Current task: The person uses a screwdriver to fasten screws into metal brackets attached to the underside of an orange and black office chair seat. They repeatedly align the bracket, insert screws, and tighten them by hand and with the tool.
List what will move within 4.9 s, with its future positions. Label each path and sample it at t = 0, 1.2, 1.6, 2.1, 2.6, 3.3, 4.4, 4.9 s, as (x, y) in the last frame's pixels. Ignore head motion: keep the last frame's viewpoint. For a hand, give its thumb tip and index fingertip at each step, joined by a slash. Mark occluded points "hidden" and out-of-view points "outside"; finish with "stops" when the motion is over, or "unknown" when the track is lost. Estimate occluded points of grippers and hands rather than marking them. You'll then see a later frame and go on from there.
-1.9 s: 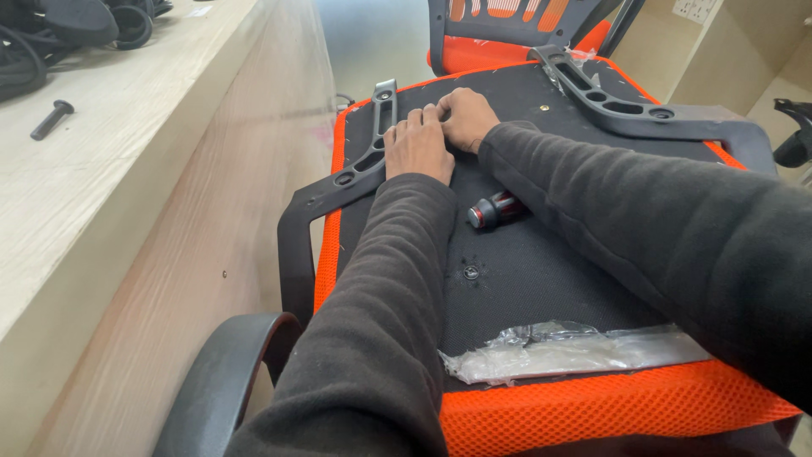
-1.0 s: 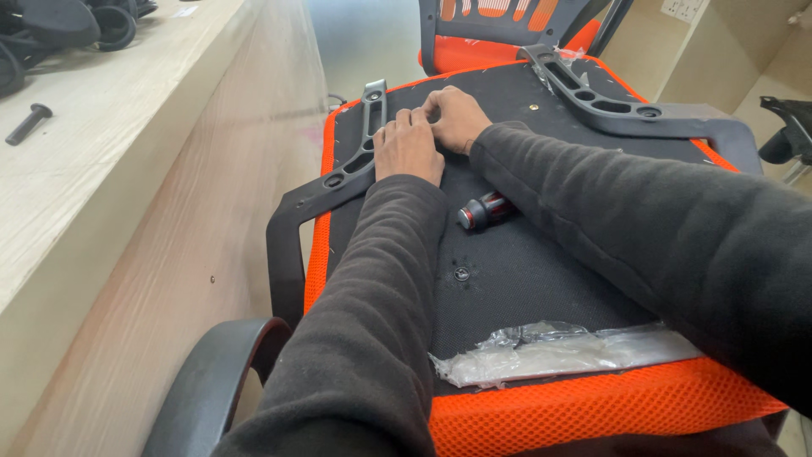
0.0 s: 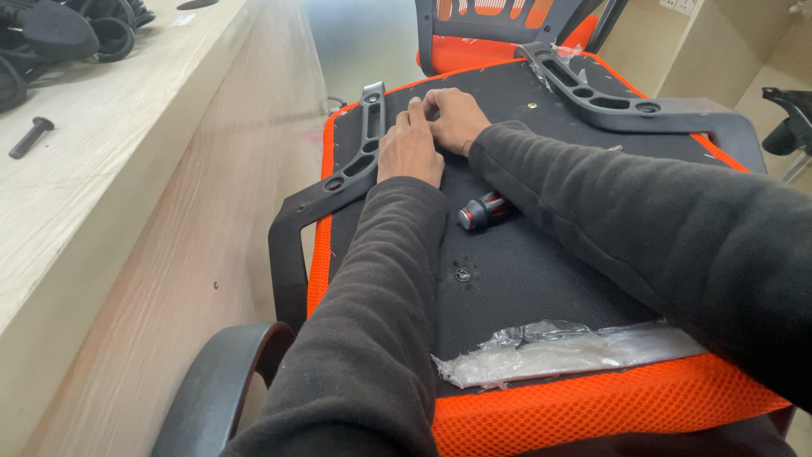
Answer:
red and black screwdriver: (491, 208) (491, 208) (534, 223) (495, 174) (487, 2) (391, 29) (412, 18) (415, 23)
left hand: (424, 149)/(411, 99) (428, 156)/(408, 105) (422, 149)/(409, 107) (424, 149)/(413, 108) (424, 123)/(421, 108) (421, 122)/(421, 116) (429, 118)/(423, 112) (429, 116)/(419, 112)
right hand: (416, 125)/(425, 115) (439, 146)/(431, 137) (569, 215)/(539, 195) (548, 161)/(558, 178) (504, 79)/(504, 79) (416, 79)/(408, 78) (415, 74)/(407, 74) (413, 68)/(407, 66)

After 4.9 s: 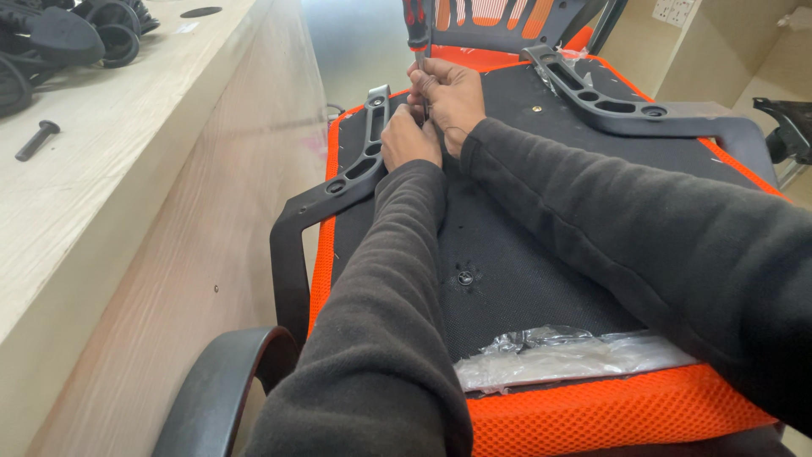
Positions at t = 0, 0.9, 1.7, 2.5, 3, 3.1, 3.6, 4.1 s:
red and black screwdriver: (417, 27) (426, 24) (409, 29) (400, 26) (403, 27) (393, 31) (415, 29) (412, 29)
right hand: (415, 72)/(409, 71) (419, 76)/(417, 70) (406, 77)/(397, 79) (407, 80)/(403, 80) (409, 81)/(397, 81) (402, 86)/(398, 82) (409, 80)/(406, 83) (408, 81)/(409, 80)

